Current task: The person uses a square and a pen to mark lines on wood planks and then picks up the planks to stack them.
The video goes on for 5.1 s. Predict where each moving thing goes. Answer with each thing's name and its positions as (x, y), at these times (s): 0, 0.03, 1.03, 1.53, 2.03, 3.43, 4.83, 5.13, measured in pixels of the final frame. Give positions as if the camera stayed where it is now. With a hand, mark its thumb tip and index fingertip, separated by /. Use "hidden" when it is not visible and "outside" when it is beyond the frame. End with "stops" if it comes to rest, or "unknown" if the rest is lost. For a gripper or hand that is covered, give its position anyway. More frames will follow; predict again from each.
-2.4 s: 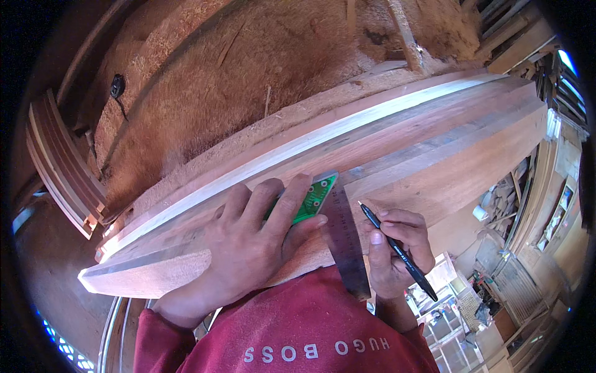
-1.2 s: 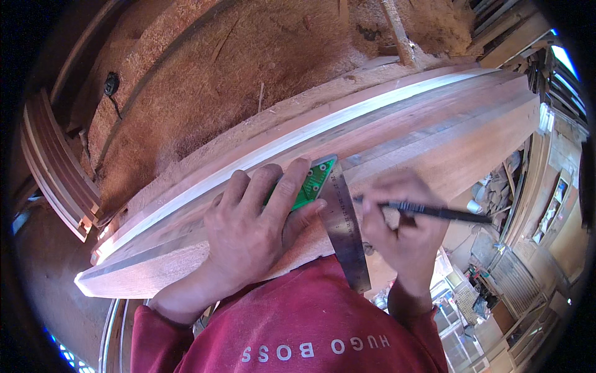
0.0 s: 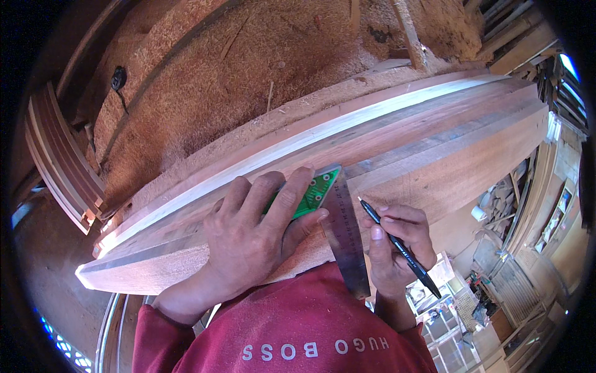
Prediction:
steel try square with green handle: (340, 214) (340, 213) (339, 217) (337, 299) (244, 311) (169, 236) (185, 219) (185, 219)
black pen: (400, 246) (400, 246) (404, 256) (478, 270) (437, 308) (233, 309) (194, 300) (196, 299)
left hand: (317, 216)/(307, 170) (316, 216)/(307, 170) (316, 216)/(303, 170) (321, 285)/(331, 277) (229, 310)/(196, 306) (185, 324)/(190, 308) (194, 305)/(200, 285) unknown
right hand: (369, 229)/(383, 222) (368, 230)/(382, 223) (372, 246)/(379, 238) (465, 244)/(478, 237) (447, 305)/(426, 297) (212, 300)/(217, 300) (185, 280)/(185, 280) (188, 278)/(184, 279)

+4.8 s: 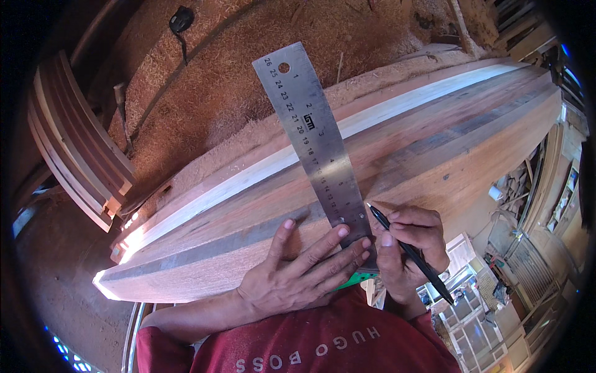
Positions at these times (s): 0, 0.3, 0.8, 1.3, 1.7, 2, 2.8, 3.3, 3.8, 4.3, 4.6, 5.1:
steel try square with green handle: (328, 168) (327, 169) (327, 171) (327, 172) (330, 174) (321, 177) (323, 176) (324, 176) (323, 176) (323, 174) (356, 160) (353, 164)
black pen: (412, 253) (408, 254) (408, 254) (411, 275) (433, 217) (431, 240) (410, 254) (403, 257) (414, 278) (484, 214) (479, 220) (450, 229)
right hand: (379, 237)/(396, 229) (375, 235)/(389, 231) (374, 233)/(388, 228) (380, 253)/(391, 248) (379, 190)/(388, 181) (400, 221)/(411, 214) (376, 232)/(391, 226) (369, 233)/(381, 229) (378, 258)/(386, 252) (456, 185)/(467, 178) (465, 202)/(471, 195) (418, 212)/(431, 202)

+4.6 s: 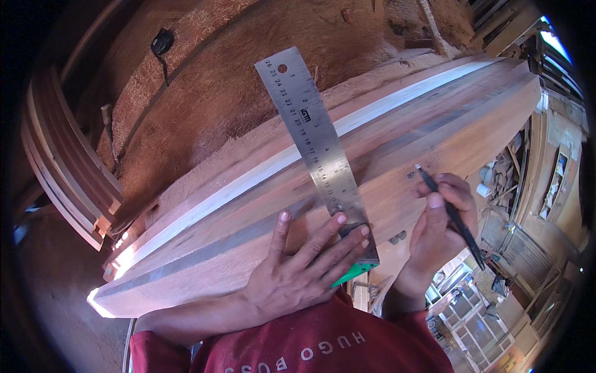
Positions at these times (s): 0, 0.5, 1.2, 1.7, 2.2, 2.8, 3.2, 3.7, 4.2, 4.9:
black pen: (452, 214) (422, 225) (419, 224) (419, 225) (413, 239) (444, 187) (446, 208) (435, 216) (431, 217) (427, 219)
right hand: (435, 198)/(441, 190) (387, 211)/(399, 201) (381, 212)/(396, 203) (381, 212)/(395, 203) (381, 218)/(394, 216) (384, 171)/(395, 159) (411, 195)/(423, 185) (396, 200)/(410, 193) (391, 205)/(407, 196) (388, 206)/(401, 200)

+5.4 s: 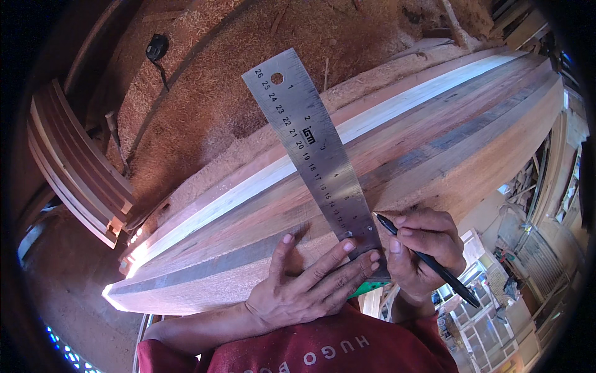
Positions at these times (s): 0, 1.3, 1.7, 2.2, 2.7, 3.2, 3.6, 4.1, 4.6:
steel try square with green handle: (333, 183) (332, 180) (337, 179) (341, 186) (142, 298) (129, 304) (150, 317) (168, 324) (180, 343)
black pen: (428, 259) (414, 268) (450, 255) (429, 299) (464, 300) (294, 309) (504, 156) (500, 161) (277, 286)
left hand: (346, 289)/(369, 261) (348, 294)/(366, 263) (348, 298)/(371, 261) (346, 302)/(369, 258) (176, 328)/(146, 317) (146, 319)/(145, 310) (167, 324)/(170, 319) (189, 333)/(193, 326) (199, 348)/(200, 343)
right hand: (388, 244)/(405, 235) (382, 244)/(391, 239) (393, 238)/(398, 233) (400, 279)/(406, 276) (473, 289)/(471, 273) (248, 314)/(252, 302) (467, 149)/(466, 148) (468, 168)/(470, 160) (247, 296)/(244, 288)

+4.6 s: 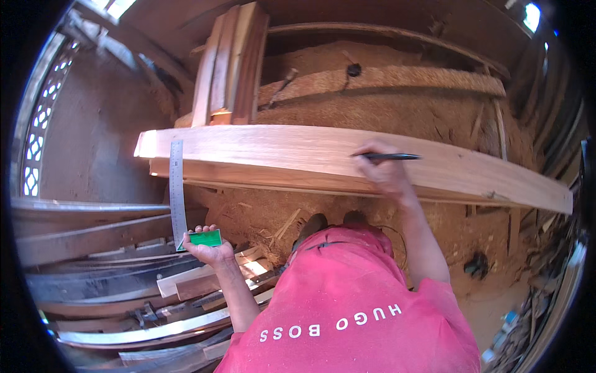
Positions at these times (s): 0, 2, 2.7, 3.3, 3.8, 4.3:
steel try square with green handle: (178, 210) (157, 165) (171, 165) (170, 172) (167, 170) (164, 168)
black pen: (386, 157) (189, 149) (172, 141) (161, 147) (153, 148) (153, 148)
left hand: (184, 234)/(192, 232) (152, 193)/(161, 189) (159, 191)/(163, 191) (154, 196)/(156, 199) (149, 189)/(155, 197) (147, 185)/(153, 195)
right hand: (357, 160)/(357, 157) (178, 157)/(185, 152) (164, 147)/(170, 145) (155, 155)/(158, 150) (151, 155)/(153, 152) (152, 154)/(153, 153)

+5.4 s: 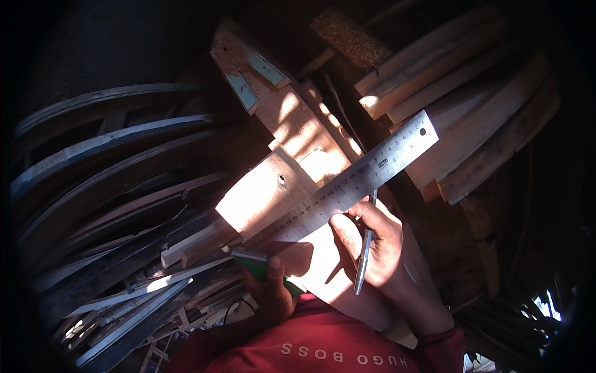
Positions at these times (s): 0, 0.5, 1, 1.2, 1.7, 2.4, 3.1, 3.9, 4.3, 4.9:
steel try square with green handle: (314, 210) (316, 209) (268, 239) (267, 239) (294, 224) (316, 205) (338, 235) (345, 241) stops
black pen: (366, 244) (460, 247) (272, 221) (270, 225) (295, 200) (490, 129) (391, 243) (386, 249) (389, 252) (393, 254)
left hand: (272, 260)/(254, 241) (277, 258)/(264, 243) (285, 252)/(267, 234) (289, 251)/(271, 234) (287, 252)/(272, 235) (282, 254)/(258, 236) (305, 286)/(290, 267) (309, 290)/(301, 278) (312, 289)/(293, 272) (313, 290)/(297, 273)
right hand: (338, 220)/(343, 221) (448, 230)/(414, 216) (259, 244)/(254, 235) (256, 246)/(257, 237) (283, 221)/(273, 210) (449, 154)/(440, 137) (375, 264)/(378, 247) (371, 261)/(371, 252) (371, 261)/(371, 251) (376, 261)/(375, 255)

